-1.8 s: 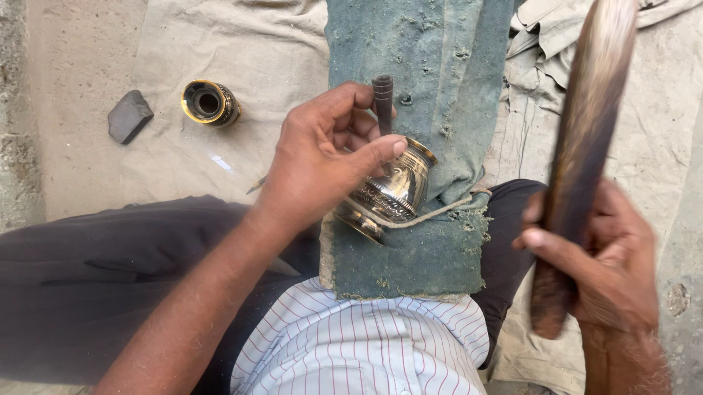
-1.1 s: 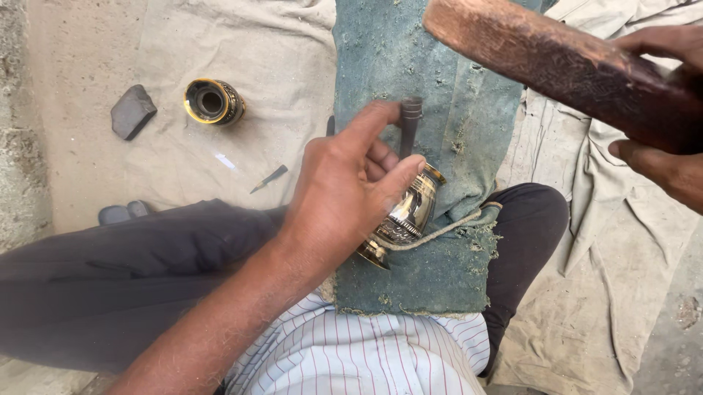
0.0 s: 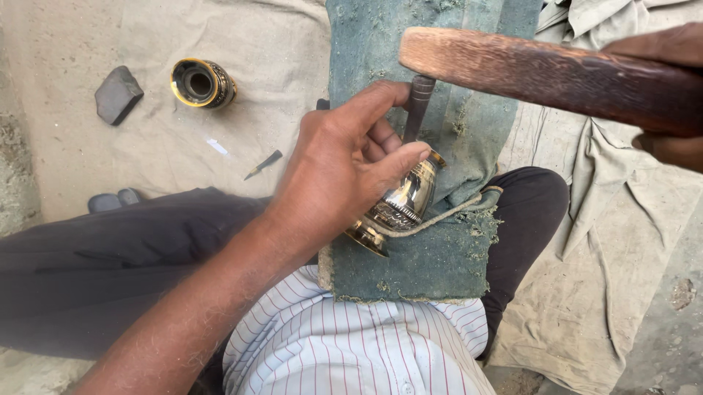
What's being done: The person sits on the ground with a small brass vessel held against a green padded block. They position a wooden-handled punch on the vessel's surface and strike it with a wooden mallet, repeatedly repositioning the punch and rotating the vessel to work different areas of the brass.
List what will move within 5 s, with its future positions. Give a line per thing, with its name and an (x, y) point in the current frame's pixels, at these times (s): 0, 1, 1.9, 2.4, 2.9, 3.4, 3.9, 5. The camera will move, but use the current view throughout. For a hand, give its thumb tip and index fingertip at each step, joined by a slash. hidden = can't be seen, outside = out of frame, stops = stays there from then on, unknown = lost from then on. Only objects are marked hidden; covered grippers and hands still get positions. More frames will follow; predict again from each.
wooden-handled metal punch: (415, 115) (422, 120) (427, 123) (428, 123) (428, 121) (392, 117) (394, 118) (395, 109)
long flat wooden mallet: (560, 77) (649, 59) (614, 76) (577, 115) (652, 71) (696, 158) (694, 65) (499, 206)
left hand: (423, 152)/(416, 96) (425, 155)/(426, 98) (425, 160)/(438, 104) (422, 160)/(436, 104) (426, 159)/(440, 98) (406, 141)/(397, 116) (408, 140)/(394, 124) (412, 122)/(403, 96)
right hand: (605, 125)/(601, 82) (603, 144)/(608, 109) (609, 167)/(608, 113) (618, 174)/(621, 131) (626, 169)/(628, 134) (632, 132)/(624, 84) (620, 103)/(599, 46) (459, 262)/(452, 209)

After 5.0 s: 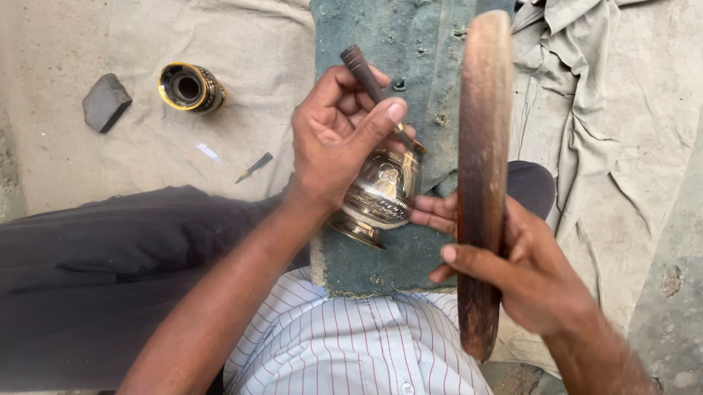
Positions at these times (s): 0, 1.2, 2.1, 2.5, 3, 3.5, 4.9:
wooden-handled metal punch: (377, 94) (436, 121) (425, 118) (422, 117) (416, 116) (414, 116) (405, 122)
long flat wooden mallet: (483, 187) (554, 95) (596, 85) (624, 129) (540, 79) (597, 72) (642, 132)
left hand: (393, 106)/(384, 82) (434, 153)/(439, 110) (428, 147)/(427, 104) (423, 146)/(420, 100) (419, 145)/(414, 108) (421, 141)/(416, 100) (415, 141)/(404, 122)
right hand: (447, 244)/(438, 193) (556, 168)/(565, 91) (557, 145)/(571, 86) (566, 118)/(575, 90) (565, 118)/(572, 84) (564, 107)/(569, 74) (581, 120)/(577, 82)

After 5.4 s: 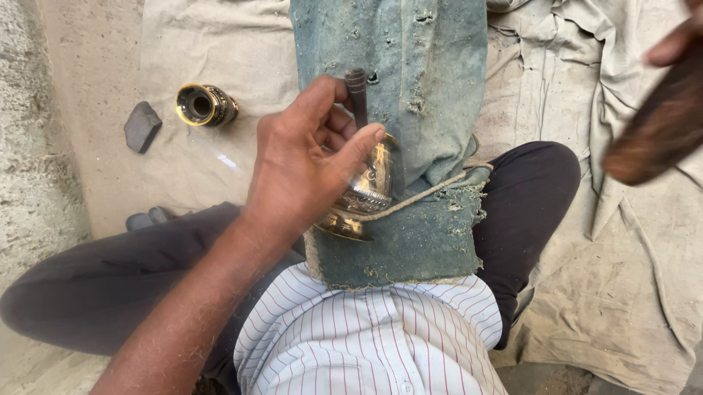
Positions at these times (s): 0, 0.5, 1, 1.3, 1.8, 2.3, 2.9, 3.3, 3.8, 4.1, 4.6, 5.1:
wooden-handled metal punch: (360, 112) (367, 114) (363, 119) (269, 170) (253, 202) (250, 206) (246, 211) hidden hidden hidden (286, 156) (354, 145)
long flat wooden mallet: (661, 121) (574, 30) (554, 62) (579, 118) (531, 228) (483, 226) (538, 219) (537, 199) (528, 191) (527, 189) (522, 200) (563, 142)
engraved shiny brass vessel: (360, 184) (360, 184) (360, 184) (360, 184) (360, 184) (360, 184) (360, 184) (350, 192) (350, 193) (355, 188) (355, 203) (355, 203)
green cloth-padded block: (390, 136) (390, 136) (390, 136) (390, 136) (390, 136) (383, 127) (384, 149) stops
left hand: (376, 135)/(355, 118) (386, 139)/(367, 120) (381, 137)/(358, 124) (287, 183)/(290, 166) (273, 197)/(285, 188) (306, 200)/(324, 195) (268, 201)/(271, 188) (375, 224)/(318, 171) (370, 226)/(324, 158) (384, 226)/(335, 155) (288, 178)/(299, 153) (362, 175)/(356, 145)
right hand: (601, 101)/(586, 46) (603, 107)/(561, 35) (608, 106)/(593, 24) (546, 179)/(564, 152) (504, 240)/(509, 221) (472, 228)/(461, 222) (501, 259)/(509, 234) (500, 231)/(512, 210) (496, 224)/(507, 205) (496, 224)/(507, 203) (493, 228)/(503, 210) (477, 233)/(490, 197)

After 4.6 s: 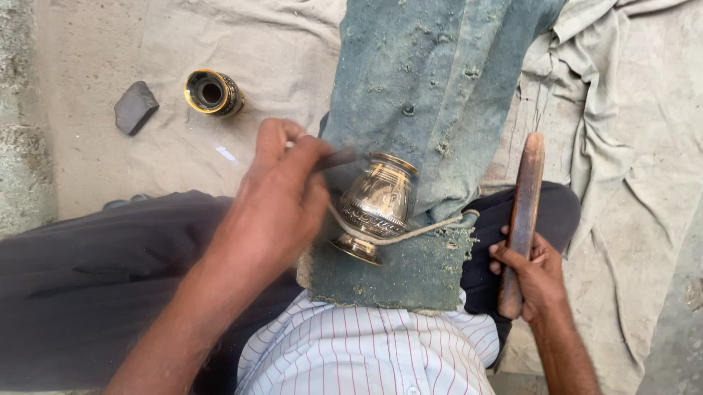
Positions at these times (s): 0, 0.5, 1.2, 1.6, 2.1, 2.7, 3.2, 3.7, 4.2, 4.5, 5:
wooden-handled metal punch: (327, 160) (405, 157) (415, 155) (415, 154) (417, 154) (420, 158) (423, 159) (427, 157) stops
long flat wooden mallet: (522, 225) (586, 175) (529, 105) (569, 106) (593, 107) (542, 116) (610, 124) (533, 147) (534, 134) (608, 130) (537, 161)
left hand: (326, 183)/(342, 159) (410, 187)/(406, 157) (422, 180)/(416, 132) (422, 182)/(413, 134) (424, 185)/(416, 136) (423, 189)/(421, 136) (424, 189)/(423, 131) (425, 188)/(430, 135) (427, 187)/(435, 135) stops
right hand: (493, 250)/(502, 233) (496, 254)/(510, 221) (579, 161)/(587, 120) (580, 174)/(578, 164) (584, 150)/(585, 123) (582, 180)/(578, 140) (586, 187)/(578, 162) (588, 209)/(568, 182) (579, 209)/(572, 181) (573, 209)/(570, 181) (585, 219)/(576, 182)

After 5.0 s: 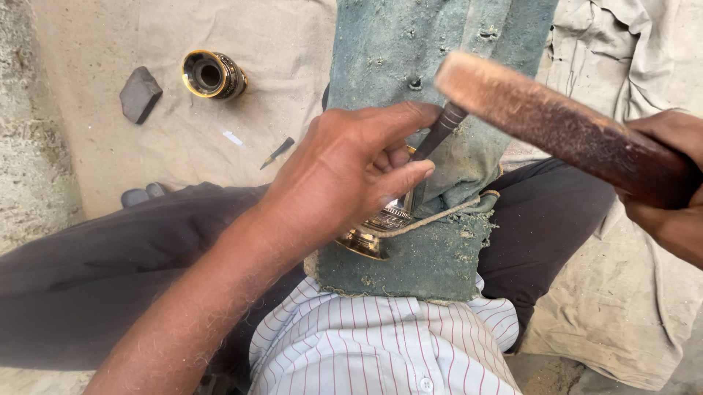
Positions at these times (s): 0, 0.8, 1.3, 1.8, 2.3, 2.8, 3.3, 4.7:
wooden-handled metal punch: (433, 137) (387, 113) (413, 110) (415, 107) (410, 107) (403, 105) (397, 104) (387, 110)
long flat wooden mallet: (566, 129) (674, 36) (641, 28) (609, 14) (691, 47) (551, 31) (686, 43) (588, 8)
left hand: (430, 169)/(439, 108) (406, 143)/(389, 114) (417, 149)/(411, 94) (417, 147)/(416, 92) (415, 144)/(407, 92) (411, 141)/(404, 92) (407, 138)/(397, 90) (401, 142)/(390, 103)
right hand: (621, 196)/(612, 153) (628, 109)/(638, 98) (614, 116)/(619, 72) (622, 114)/(616, 69) (614, 102)/(612, 63) (646, 102)/(632, 55) (603, 63)/(604, 66) (633, 61)/(619, 37)

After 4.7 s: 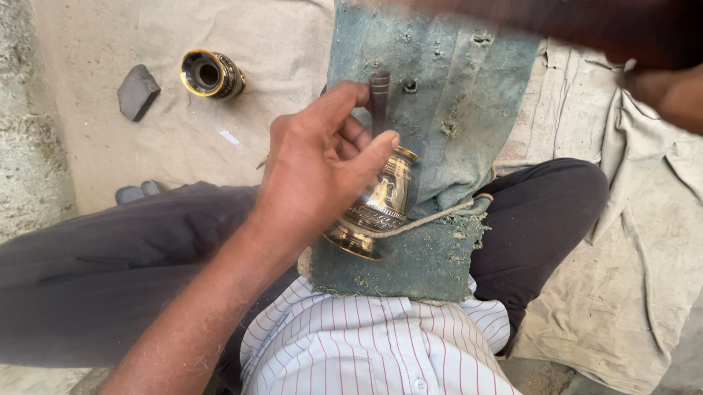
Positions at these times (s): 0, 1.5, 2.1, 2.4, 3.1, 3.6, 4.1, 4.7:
wooden-handled metal punch: (378, 113) (389, 121) (396, 135) (396, 129) (357, 105) (372, 98) (395, 129) (400, 127)
long flat wooden mallet: (571, 20) (539, 60) (643, 50) outside (447, 168) (462, 167) (656, 148) (632, 53)
left hand: (391, 144)/(380, 106) (403, 151)/(390, 116) (412, 165)/(398, 120) (411, 159)/(393, 130) (373, 121)/(364, 89) (391, 117)/(385, 81) (410, 151)/(387, 132) (413, 152)/(397, 102)
right hand: (614, 71)/(601, 49) (620, 95)/(606, 68) (641, 111)/(628, 80) (648, 95)/(634, 62) (424, 243)/(431, 196) (453, 243)/(454, 198) (549, 173)/(584, 111) (598, 126)/(619, 118)

